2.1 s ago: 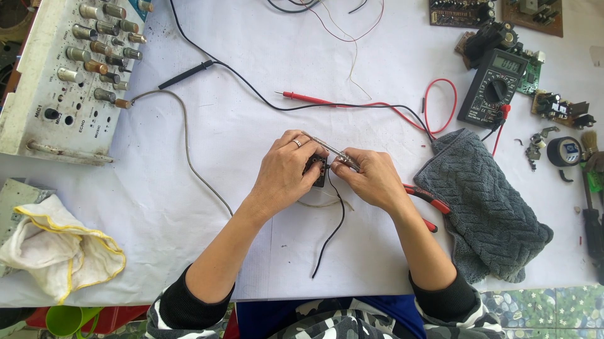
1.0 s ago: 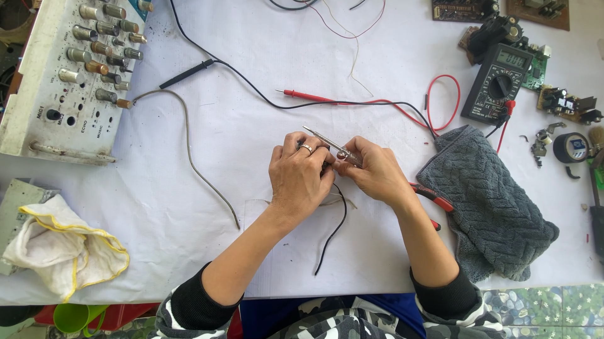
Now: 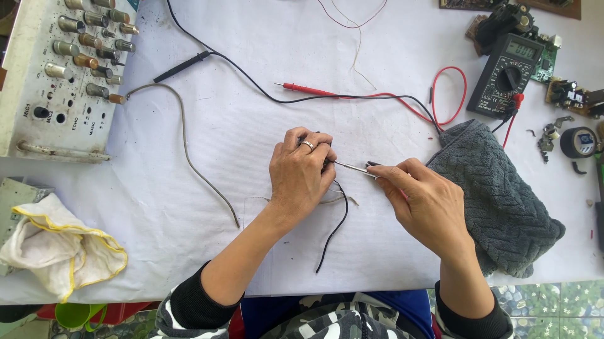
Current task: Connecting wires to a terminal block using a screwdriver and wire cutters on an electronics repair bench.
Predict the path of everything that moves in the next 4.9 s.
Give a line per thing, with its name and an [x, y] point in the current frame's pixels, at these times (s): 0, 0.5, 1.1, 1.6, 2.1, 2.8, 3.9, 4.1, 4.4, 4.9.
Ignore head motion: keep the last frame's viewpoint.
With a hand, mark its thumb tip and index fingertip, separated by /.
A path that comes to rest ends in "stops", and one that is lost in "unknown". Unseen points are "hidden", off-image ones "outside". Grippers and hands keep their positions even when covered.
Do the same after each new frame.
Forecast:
clear-handled tester screwdriver: [376, 175] [379, 170] [379, 166] [376, 166] [375, 166] [376, 166] [374, 159] [371, 155] [372, 158] [371, 160]
left hand: [326, 165]/[328, 162] [326, 163]/[329, 162] [327, 167]/[329, 161] [325, 149]/[329, 157] stops
right hand: [381, 177]/[373, 173] [386, 175]/[370, 172] [381, 169]/[369, 168] [400, 165]/[367, 165] [405, 165]/[366, 164] [363, 180]/[361, 164] [393, 145]/[377, 163] [398, 139]/[380, 166] [399, 147]/[384, 171] [397, 148]/[381, 169]

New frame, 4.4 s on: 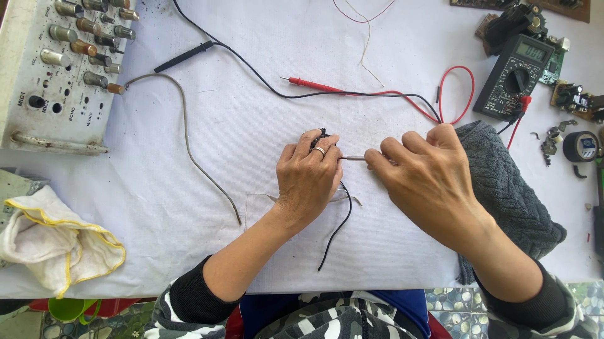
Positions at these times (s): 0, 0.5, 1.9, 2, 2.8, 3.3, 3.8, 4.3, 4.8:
left hand: [332, 150]/[333, 159] [330, 147]/[333, 158] [331, 152]/[335, 153] [332, 153]/[334, 153] [328, 149]/[334, 152] [327, 150]/[333, 155] [329, 152]/[334, 153] [331, 149]/[335, 149] [339, 174]/[338, 143]
right hand: [409, 147]/[392, 171] [406, 148]/[390, 169] [395, 148]/[383, 175] [394, 148]/[382, 174] [390, 151]/[377, 178] [385, 157]/[373, 169] [363, 152]/[384, 178] [388, 154]/[381, 180] [387, 160]/[380, 177]

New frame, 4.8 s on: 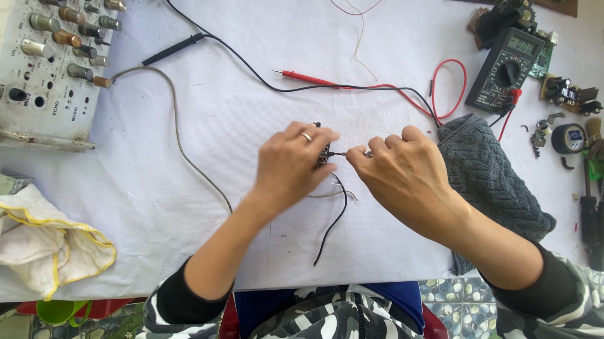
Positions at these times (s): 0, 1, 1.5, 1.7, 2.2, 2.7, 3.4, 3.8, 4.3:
clear-handled tester screwdriver: [372, 153] [372, 157] [364, 152] [368, 154] [375, 165] [375, 177] [372, 184] [367, 194] [367, 189]
thin beige wire: [323, 196] [313, 195] [310, 195] [310, 196] [314, 197] [323, 195] [330, 196] [329, 200] [324, 196]
left hand: [334, 168]/[334, 137] [314, 148]/[313, 122] [314, 148]/[312, 123] [315, 148]/[313, 122] [324, 158]/[315, 127] [332, 153]/[330, 131] [333, 158]/[337, 137] [336, 162]/[345, 139] [337, 155]/[341, 130]
right hand: [382, 153]/[375, 170] [377, 164]/[372, 164] [371, 153]/[370, 157] [380, 163]/[376, 162] [382, 167]/[371, 164] [386, 188]/[365, 174] [366, 188]/[356, 182] [363, 190]/[351, 187] [360, 190]/[353, 185]

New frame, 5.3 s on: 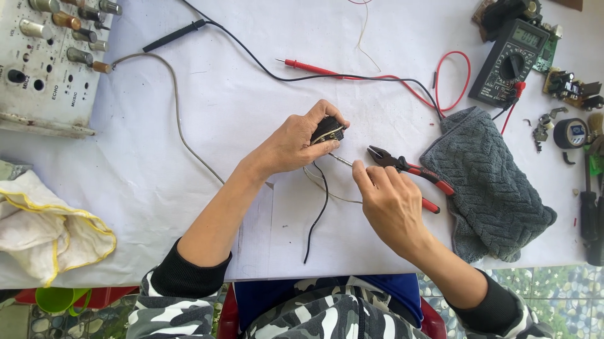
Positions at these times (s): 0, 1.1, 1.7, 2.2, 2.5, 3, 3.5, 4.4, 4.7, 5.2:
black RCA terminal block: [327, 131] [295, 112] [328, 128] [319, 113] [346, 128] [346, 128] [346, 138] [364, 125] [366, 129] [357, 123]
clear-handled tester screwdriver: [365, 172] [416, 131] [449, 146] stops
short black wire: [323, 209] [347, 188] [376, 146] [402, 114] [398, 94] [414, 75] [437, 64] stops
thin beige wire: [319, 186] [310, 148] [320, 174] [312, 162] [287, 123] [256, 173] [251, 163] [304, 188] [332, 201] [332, 201]
left hand: [339, 143]/[343, 120] [299, 89]/[289, 70] [318, 115]/[317, 83] [302, 101]/[292, 80] [292, 127]/[294, 111] [284, 137]/[291, 141] [278, 141]/[281, 145] [296, 178]/[295, 174] [309, 125]/[301, 90] [323, 144]/[333, 106]
right hand: [370, 176]/[357, 167] [411, 131]/[413, 125] [376, 143]/[374, 126] [402, 109]/[393, 100] [399, 90]/[393, 89] [412, 90]/[407, 86] [337, 165]/[345, 124] [350, 149]/[366, 115] [357, 156]/[363, 114] [359, 146]/[375, 95]

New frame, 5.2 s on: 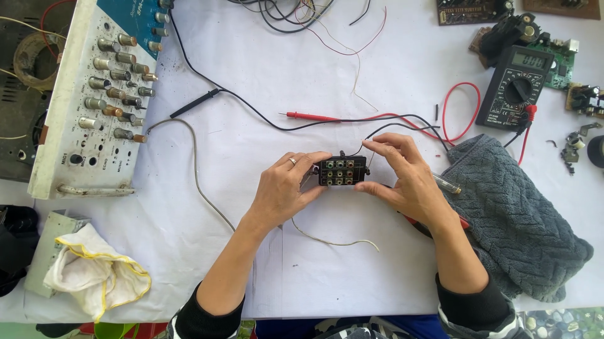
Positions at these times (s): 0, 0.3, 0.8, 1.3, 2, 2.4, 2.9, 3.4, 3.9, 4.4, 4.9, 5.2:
black RCA terminal block: [342, 171] [342, 173] [347, 190] [345, 191] [337, 176] [336, 177] [340, 175] [346, 175] [351, 171] [350, 171] [347, 168] [347, 165]
short black wire: [394, 124] [394, 124] [405, 143] [407, 142] [397, 124] stops
thin beige wire: [321, 241] [321, 241] [321, 241] [321, 241] [321, 241] [321, 241] [321, 241] [321, 241] [301, 248] [284, 254] [294, 248] [319, 235]
left hand: [323, 187]/[327, 153] [323, 189]/[329, 159] [328, 208]/[332, 171] [325, 209]/[333, 174] [320, 197]/[323, 160] [323, 202]/[319, 158] [324, 192]/[324, 157] [338, 199]/[327, 157] [323, 173]/[325, 165] [320, 169]/[318, 165] [318, 169]/[315, 161] [333, 190]/[323, 143]
right hand: [357, 187]/[365, 140] [374, 161]/[372, 136] [388, 150]/[386, 128] [391, 147]/[387, 129] [376, 158]/[371, 147] [373, 163]/[369, 151] [366, 174]/[362, 163] [371, 165]/[369, 160] [376, 159]/[372, 155] [381, 158]/[377, 152] [374, 161]/[371, 155] [370, 163]/[368, 156]

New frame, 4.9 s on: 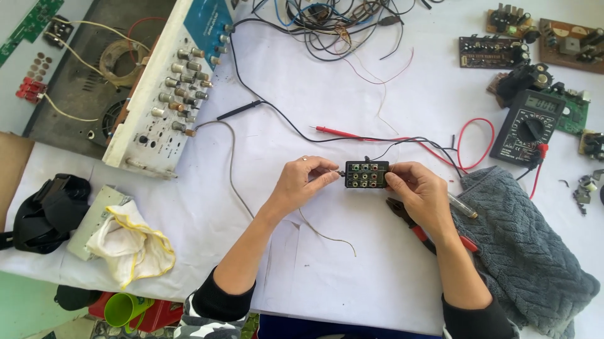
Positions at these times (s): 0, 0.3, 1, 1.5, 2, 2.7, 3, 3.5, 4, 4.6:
black RCA terminal block: [366, 174] [364, 174] [360, 169] [359, 170] [361, 175] [358, 184] [358, 188] [355, 187] [348, 180] [341, 174]
thin beige wire: [314, 230] [338, 220] [338, 220] [338, 220] [338, 220] [338, 220] [338, 220] [338, 220] [331, 222] [326, 207]
left hand: [339, 175]/[336, 169] [350, 198]/[346, 153] [345, 185]/[341, 156] [345, 188]/[345, 152] [345, 190]/[350, 158] [341, 202]/[350, 166] [344, 207]/[351, 172] [342, 206]/[351, 171] [335, 200]/[343, 165] [333, 188]/[337, 145]
right hand: [390, 176]/[389, 170] [387, 177]/[385, 171] [384, 179]/[383, 166] [364, 191]/[377, 154] [363, 193]/[382, 153] [406, 166]/[424, 143] [396, 170]/[404, 153] [423, 163]/[422, 154] [413, 182]/[415, 173] [400, 248]/[416, 206]

